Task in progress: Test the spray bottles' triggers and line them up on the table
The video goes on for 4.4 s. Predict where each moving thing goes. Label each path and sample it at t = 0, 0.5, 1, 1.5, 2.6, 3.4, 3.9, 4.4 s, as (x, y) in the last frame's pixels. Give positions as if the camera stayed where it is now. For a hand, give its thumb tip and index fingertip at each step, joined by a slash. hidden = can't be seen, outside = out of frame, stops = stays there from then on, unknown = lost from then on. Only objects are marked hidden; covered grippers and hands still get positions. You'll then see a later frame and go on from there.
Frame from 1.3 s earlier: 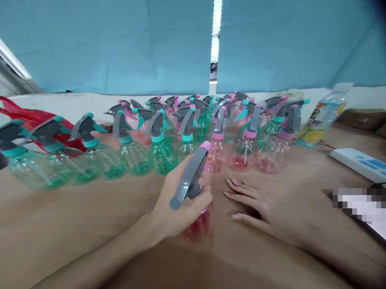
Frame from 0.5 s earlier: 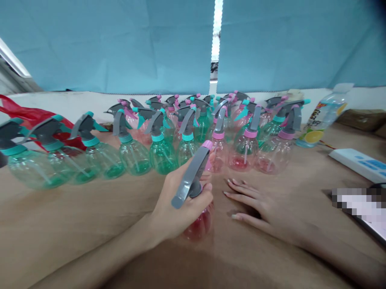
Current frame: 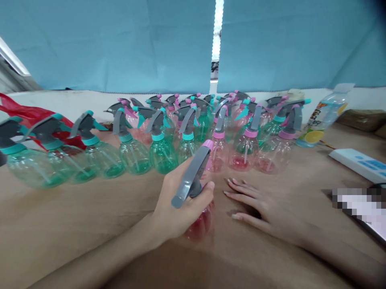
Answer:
pink spray bottle with grey trigger head: hidden hidden hidden hidden hidden hidden (384, 155) (358, 145)
left hand: (207, 183)/(208, 181) (207, 182)/(207, 180) (208, 183)/(205, 177) (209, 184)/(209, 173) (205, 182)/(210, 158) (373, 198)/(316, 147) (297, 194)/(285, 175) (286, 197)/(283, 184)

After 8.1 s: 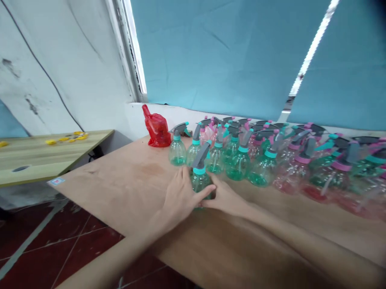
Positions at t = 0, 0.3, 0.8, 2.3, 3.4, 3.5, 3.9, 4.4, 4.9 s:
green spray bottle with grey trigger head: (200, 187) (238, 203) (255, 204) (256, 213) (315, 215) (318, 214) (317, 212) stops
left hand: (217, 190)/(202, 176) (204, 165)/(202, 162) unknown
right hand: (198, 204)/(201, 169) (241, 222)/(236, 183) (257, 220)/(252, 181) (258, 239)/(243, 190) (314, 234)/(301, 205) stops

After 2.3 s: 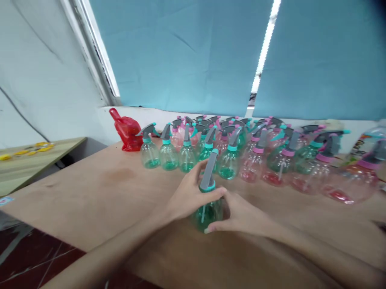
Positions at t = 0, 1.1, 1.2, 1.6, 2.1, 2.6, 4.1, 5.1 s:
green spray bottle with grey trigger head: (208, 209) (252, 203) (253, 202) (253, 200) (254, 199) (254, 199) (254, 199) hidden
left hand: (225, 190)/(214, 161) (255, 181)/(257, 179) (256, 181)/(260, 179) (260, 180)/(267, 173) (263, 181)/(270, 168) (262, 179)/(270, 168) (259, 178)/(265, 172) unknown
right hand: (209, 233)/(203, 188) (267, 219)/(259, 195) stops

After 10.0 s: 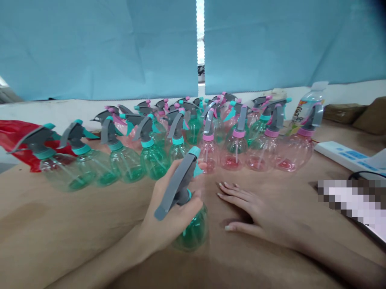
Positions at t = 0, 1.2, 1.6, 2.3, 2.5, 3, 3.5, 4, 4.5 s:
green spray bottle with grey trigger head: (191, 224) (170, 233) (89, 250) outside (14, 211) (48, 186) (41, 187) (39, 178) (39, 178)
green spray bottle with grey trigger head: (65, 173) (65, 173) (65, 173) (65, 183) (70, 182) (78, 180) (73, 184) (88, 243) (172, 261)
left hand: (198, 191)/(200, 175) (177, 243)/(170, 192) (77, 257)/(85, 214) outside (7, 200)/outside (32, 174)/(29, 168) (38, 178)/(17, 170) (7, 254)/(3, 224) (188, 228)/(179, 186)
right hand: (230, 229)/(219, 193) (179, 258)/(182, 213) (99, 273)/(107, 204) (25, 195)/(55, 174) (20, 192)/(56, 175) (27, 185)/(58, 169) (21, 194)/(53, 165) (39, 271)/(65, 222) outside/(163, 236)

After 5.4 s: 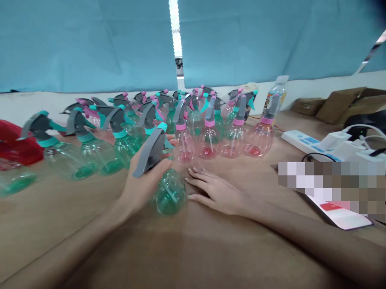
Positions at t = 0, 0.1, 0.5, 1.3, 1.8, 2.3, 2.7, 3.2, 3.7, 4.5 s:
green spray bottle with grey trigger head: (169, 193) (168, 192) (159, 189) (151, 182) (145, 181) stops
left hand: (172, 159)/(175, 140) (173, 159)/(175, 141) (171, 163)/(175, 145) (172, 166)/(176, 149) (166, 169)/(171, 158) (167, 164)/(170, 150) stops
right hand: (190, 200)/(186, 179) (193, 196)/(186, 179) (196, 196)/(193, 177) (200, 193)/(196, 174) stops

